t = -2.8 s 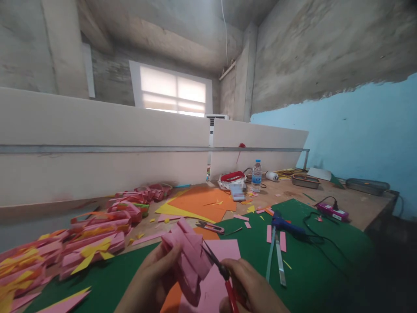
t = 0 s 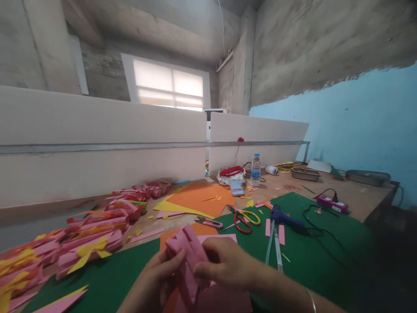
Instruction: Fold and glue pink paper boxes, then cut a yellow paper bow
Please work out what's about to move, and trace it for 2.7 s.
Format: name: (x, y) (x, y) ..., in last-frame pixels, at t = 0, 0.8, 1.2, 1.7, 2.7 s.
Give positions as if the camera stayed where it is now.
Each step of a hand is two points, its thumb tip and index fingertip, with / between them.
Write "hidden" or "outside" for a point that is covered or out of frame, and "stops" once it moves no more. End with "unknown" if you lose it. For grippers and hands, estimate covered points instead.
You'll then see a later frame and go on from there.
folded pink paper box: (189, 259) (197, 247) (195, 247) (200, 238) (179, 252)
left hand: (194, 249)/(195, 241) (194, 247)/(201, 239) (194, 245)/(198, 241) (202, 255)/(200, 242) (185, 253)/(183, 261)
right hand: (201, 265)/(200, 267) (200, 254)/(201, 257) (196, 252)/(197, 253) (198, 247)/(198, 245) (187, 249)/(188, 256)

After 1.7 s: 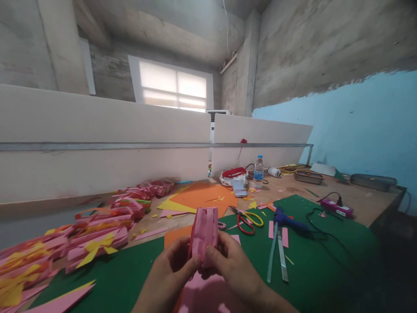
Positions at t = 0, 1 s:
folded pink paper box: (205, 237) (183, 250)
left hand: (206, 253)/(204, 241) (189, 251)/(187, 259)
right hand: (203, 245)/(202, 244) (191, 247)/(192, 255)

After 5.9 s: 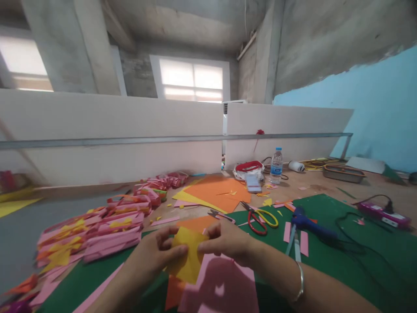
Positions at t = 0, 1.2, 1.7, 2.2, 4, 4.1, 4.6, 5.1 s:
small yellow paper piece: (187, 253) (191, 244) (198, 239) (197, 235) (187, 250) (187, 246) (192, 241) (195, 241)
left hand: (195, 243)/(187, 234) (194, 236)/(195, 238) unknown
right hand: (198, 253)/(205, 252) (200, 252)/(200, 240) (202, 240)/(200, 232) (200, 240)/(199, 232) (199, 242)/(191, 246) (196, 244)/(197, 247) (202, 241)/(210, 248) (198, 241)/(199, 241)

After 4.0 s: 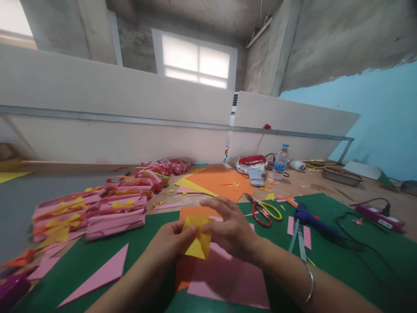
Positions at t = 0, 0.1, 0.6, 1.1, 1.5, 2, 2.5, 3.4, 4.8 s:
small yellow paper piece: (197, 237) (197, 232) (203, 227) (204, 228) (206, 234) (211, 226) (205, 231) (204, 226) (203, 221)
right hand: (210, 230)/(202, 232) (207, 231)/(208, 234) (212, 228)/(220, 236) (208, 229)/(208, 229) (210, 226)/(210, 230) (219, 214)/(218, 218) (205, 236)/(205, 228) (219, 220)/(217, 215) (209, 226)/(209, 225)

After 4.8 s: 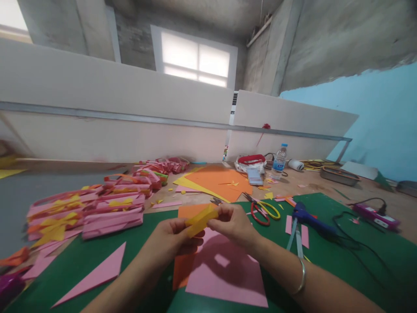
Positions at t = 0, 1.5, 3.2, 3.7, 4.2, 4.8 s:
small yellow paper piece: (201, 220) (204, 219) (196, 233) (198, 231) (203, 232) (202, 231)
left hand: (205, 225)/(204, 229) (204, 224)/(201, 233) (201, 216)/(199, 223) (200, 229)/(201, 226) (207, 229)/(207, 228) (206, 230)/(204, 226)
right hand: (208, 224)/(208, 224) (204, 226)/(204, 216) (205, 236)/(206, 235) (210, 228)/(200, 224) (213, 229)/(209, 230) (213, 229)/(204, 233)

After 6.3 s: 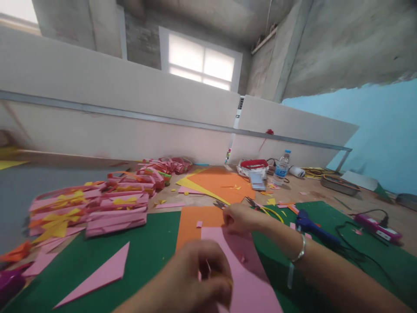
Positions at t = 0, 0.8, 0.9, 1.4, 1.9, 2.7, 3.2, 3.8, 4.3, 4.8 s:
small yellow paper piece: (228, 283) hidden hidden hidden (204, 247) (209, 260) (214, 219) (213, 219) (217, 213) (220, 211)
pink paper sheet: (238, 265) (238, 265) (238, 265) (215, 245) (211, 192) (221, 193) stops
orange paper sheet: (191, 228) (187, 231) (185, 227) (178, 232) (211, 178) (231, 178) stops
left hand: (226, 283)/(227, 292) (213, 295)/(217, 294) (205, 288)/(213, 284) (196, 266)/(203, 274) (211, 237)/(209, 245) (213, 240)/(205, 257) (209, 221)/(205, 229) (209, 236)/(198, 234) (206, 225)/(196, 232) unknown
right hand: (227, 232)/(226, 227) (206, 226)/(204, 210) (207, 220)/(207, 211) (207, 227)/(197, 214) (218, 177)/(218, 173) (217, 249)/(223, 253) (220, 217)/(223, 226) (219, 217)/(223, 226) (224, 212)/(225, 221) (227, 213)/(228, 218)

